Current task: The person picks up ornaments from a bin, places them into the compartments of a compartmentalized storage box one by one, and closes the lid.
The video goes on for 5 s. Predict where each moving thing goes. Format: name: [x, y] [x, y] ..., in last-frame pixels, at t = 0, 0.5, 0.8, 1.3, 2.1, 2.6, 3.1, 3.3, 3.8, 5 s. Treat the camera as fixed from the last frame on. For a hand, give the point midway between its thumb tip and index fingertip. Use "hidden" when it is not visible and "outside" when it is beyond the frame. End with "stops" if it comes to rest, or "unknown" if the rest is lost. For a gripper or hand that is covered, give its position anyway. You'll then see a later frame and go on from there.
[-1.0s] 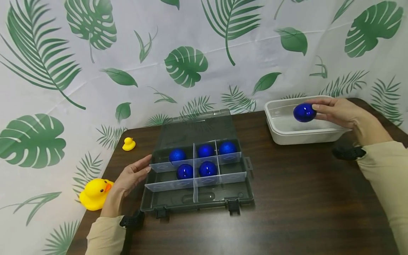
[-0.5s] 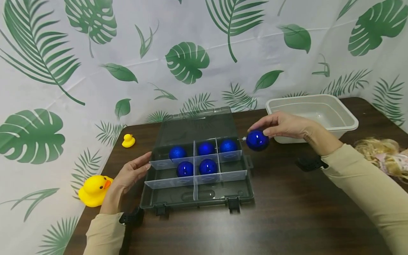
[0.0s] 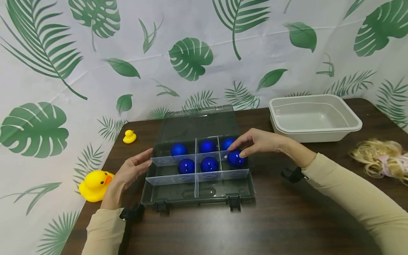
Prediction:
shiny blue ball ornament: [237, 159] [235, 160] [232, 146] stops
translucent grey compartment box with hinged lid: [198, 164] [199, 164] [199, 163] [199, 163] [200, 157] [199, 148] [199, 151] stops
left hand: [154, 155] [154, 155] [154, 155] [152, 133] [159, 125] [150, 111] [137, 119] [143, 138] [156, 169] [214, 164]
right hand: [235, 154] [235, 158] [238, 139] [241, 123] [239, 118] [241, 105] [249, 107] [250, 122] [249, 150] unknown

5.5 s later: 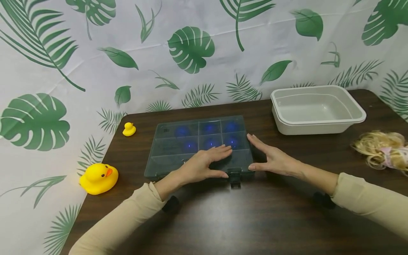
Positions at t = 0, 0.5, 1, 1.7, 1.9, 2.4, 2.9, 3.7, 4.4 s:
right hand: [250, 150] [251, 149] [258, 177] [236, 185] [236, 186] [235, 178] [234, 177] [211, 186] [178, 187]

